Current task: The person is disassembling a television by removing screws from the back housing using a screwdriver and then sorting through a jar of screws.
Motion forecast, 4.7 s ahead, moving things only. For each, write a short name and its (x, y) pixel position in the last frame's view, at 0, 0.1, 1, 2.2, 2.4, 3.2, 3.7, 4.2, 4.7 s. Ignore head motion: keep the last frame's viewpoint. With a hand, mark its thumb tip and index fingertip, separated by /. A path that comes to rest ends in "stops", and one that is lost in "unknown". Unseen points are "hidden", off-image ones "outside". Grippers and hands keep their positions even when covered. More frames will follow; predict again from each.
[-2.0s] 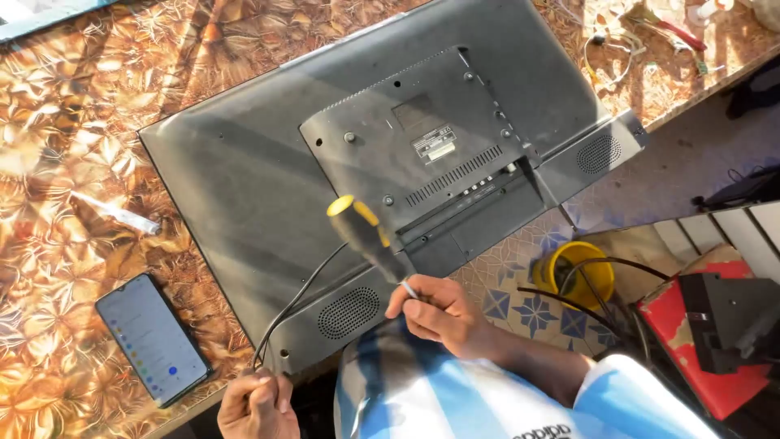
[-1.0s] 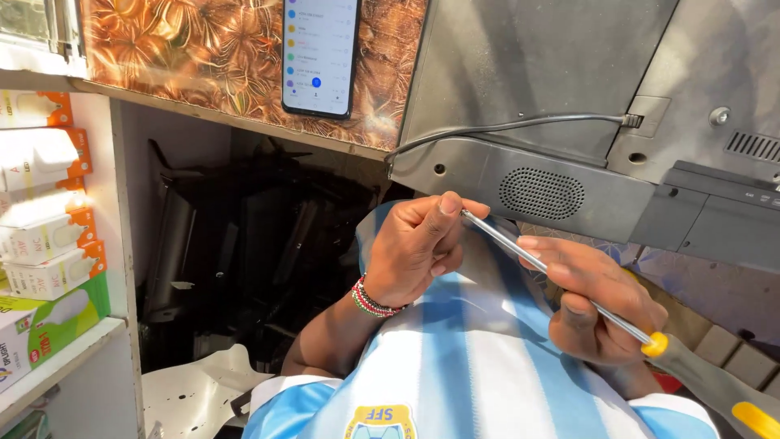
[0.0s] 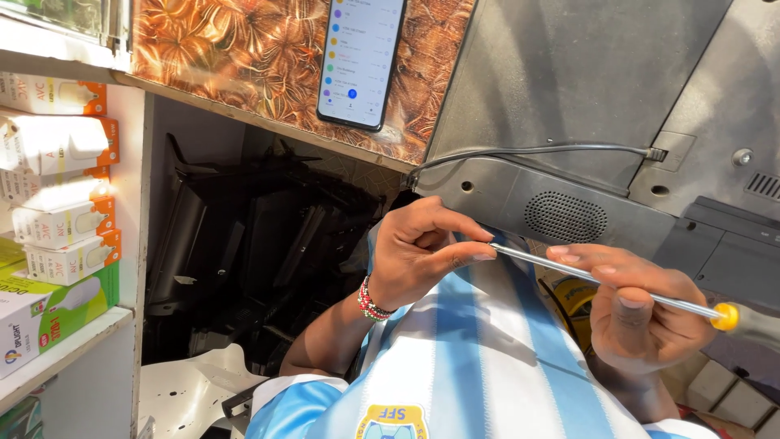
grey and yellow screwdriver: (728, 317) (738, 312) (642, 301) (565, 271) (577, 250) (560, 249) (563, 236) (581, 235) (560, 238)
left hand: (489, 251)/(481, 238) (486, 258)/(483, 235) (476, 226)/(472, 185) (465, 219)/(452, 167) (466, 225)/(453, 170) (460, 220)/(450, 172) (461, 222)/(451, 172) (456, 212)/(452, 168) (475, 201)/(468, 178)
right hand: (632, 294)/(603, 272) (632, 284)/(602, 267) (555, 239)/(528, 229) (485, 198)/(526, 249) (488, 199)/(519, 229) (482, 207)/(490, 194) (489, 197)/(487, 197) (497, 211)/(503, 182) (474, 209)/(465, 175)

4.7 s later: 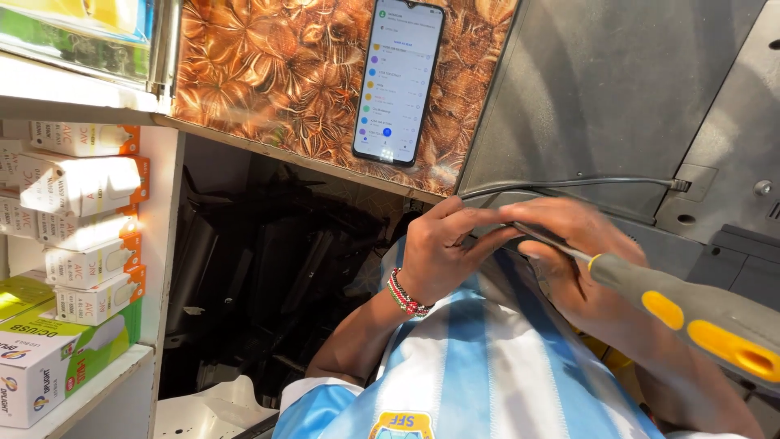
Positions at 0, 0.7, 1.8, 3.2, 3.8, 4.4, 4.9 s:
grey and yellow screwdriver: (615, 273) (603, 292) (723, 333) (687, 369) (713, 327) outside outside
left hand: (511, 233)/(505, 211) (516, 242)/(509, 213) (426, 212)/(444, 206) (458, 227)/(475, 211) (484, 256)/(487, 241) (540, 269)/(545, 258) (678, 267)/(699, 237)
right hand: (526, 246)/(513, 213) (536, 243)/(520, 240) (611, 295)/(568, 278) (597, 317)/(555, 289) (595, 288)/(565, 276) (642, 333)/(612, 310) outside/(766, 298)

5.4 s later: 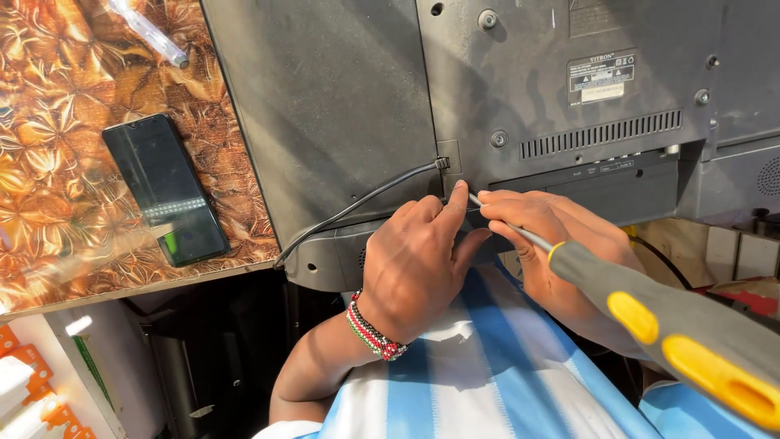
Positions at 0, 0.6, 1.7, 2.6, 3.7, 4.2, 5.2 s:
grey and yellow screwdriver: (585, 271) (582, 248) (548, 201) (728, 386) outside outside outside
left hand: (487, 228)/(462, 189) (439, 226)/(439, 189) (378, 223)/(418, 236) (397, 237)/(413, 250) (549, 221)/(539, 209) (466, 2)/(461, 15) outside
right hand: (502, 226)/(486, 213) (478, 223)/(466, 180) (479, 213)/(463, 210) (593, 357)/(537, 311) (719, 210)/(664, 200) outside outside

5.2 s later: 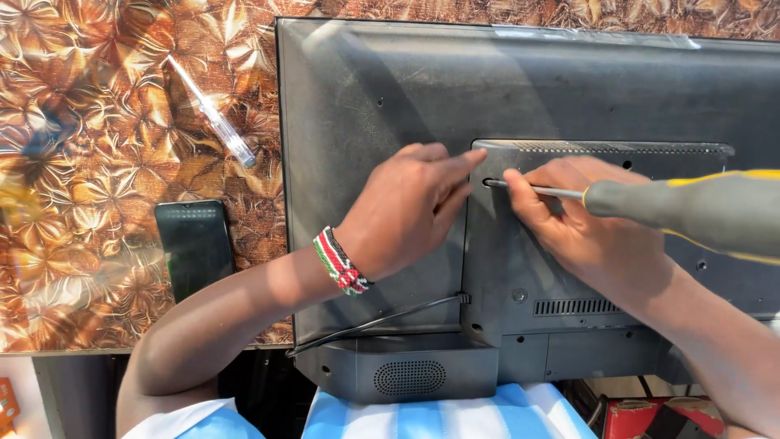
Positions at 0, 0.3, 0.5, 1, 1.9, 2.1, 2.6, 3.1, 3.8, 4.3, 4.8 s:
grey and yellow screwdriver: (622, 201) (628, 212) (617, 195) (619, 173) outside outside outside outside (741, 151) (759, 180) (761, 173)
left hand: (465, 186)/(484, 152) (413, 173)/(461, 197) (419, 214)/(451, 204) (411, 275)/(406, 323) (569, 394)/(566, 384) (597, 408)/(591, 391) (661, 363)/(667, 348) (621, 173)/(632, 179) (652, 183)/(628, 174) (665, 172)/(650, 183) (701, 188)/(697, 165)
right hand: (510, 180)/(532, 192) (544, 200)/(502, 192) (532, 203)/(502, 196) (538, 198)/(525, 203) outside outside outside (759, 184)/(731, 182) (662, 138)/(692, 186) (773, 233)/outside outside

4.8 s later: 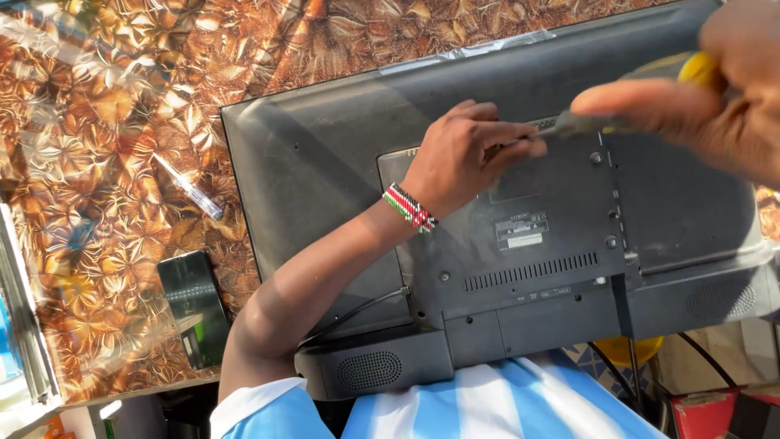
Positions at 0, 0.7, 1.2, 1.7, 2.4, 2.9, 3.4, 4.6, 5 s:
grey and yellow screwdriver: (585, 123) (598, 84) (659, 129) (614, 134) (607, 156) (601, 149) (595, 154) (593, 118) (580, 116)
left hand: (534, 147)/(538, 130) (522, 130)/(533, 138) (516, 158)/(510, 112) (514, 161)/(509, 118) (514, 162)/(511, 118) (511, 164)/(511, 120) (518, 160)/(519, 114) (440, 89)/(460, 68) (476, 79)/(477, 108)
right hand: outside/(699, 36) (626, 76)/(616, 38) (577, 125)/(549, 125) (542, 141)/(530, 126) (536, 166)/(519, 136) (538, 151)/(509, 126) (554, 149)/(520, 130) (524, 145)/(512, 150) (529, 144)/(520, 144)

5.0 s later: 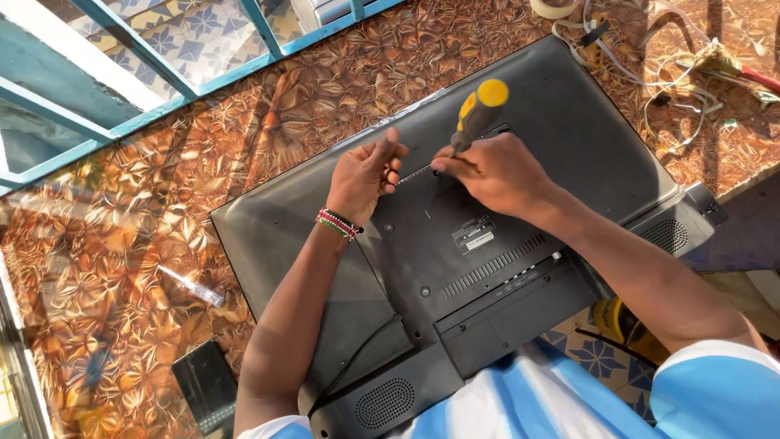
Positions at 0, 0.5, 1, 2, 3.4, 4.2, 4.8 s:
grey and yellow screwdriver: (467, 132) (579, 211) (601, 225) (591, 224) (658, 192) outside outside
left hand: (393, 131)/(404, 152) (428, 153)/(443, 173) (427, 145)/(462, 168) (435, 156)/(460, 169) (457, 188)/(434, 176) (597, 170)/(565, 177) (674, 133)/(624, 133)
right hand: (441, 161)/(437, 163) (499, 181)/(480, 170) (519, 194)/(495, 189) (517, 201)/(491, 195) (625, 223)/(559, 222) (703, 221)/(652, 209) (760, 156)/(724, 148)

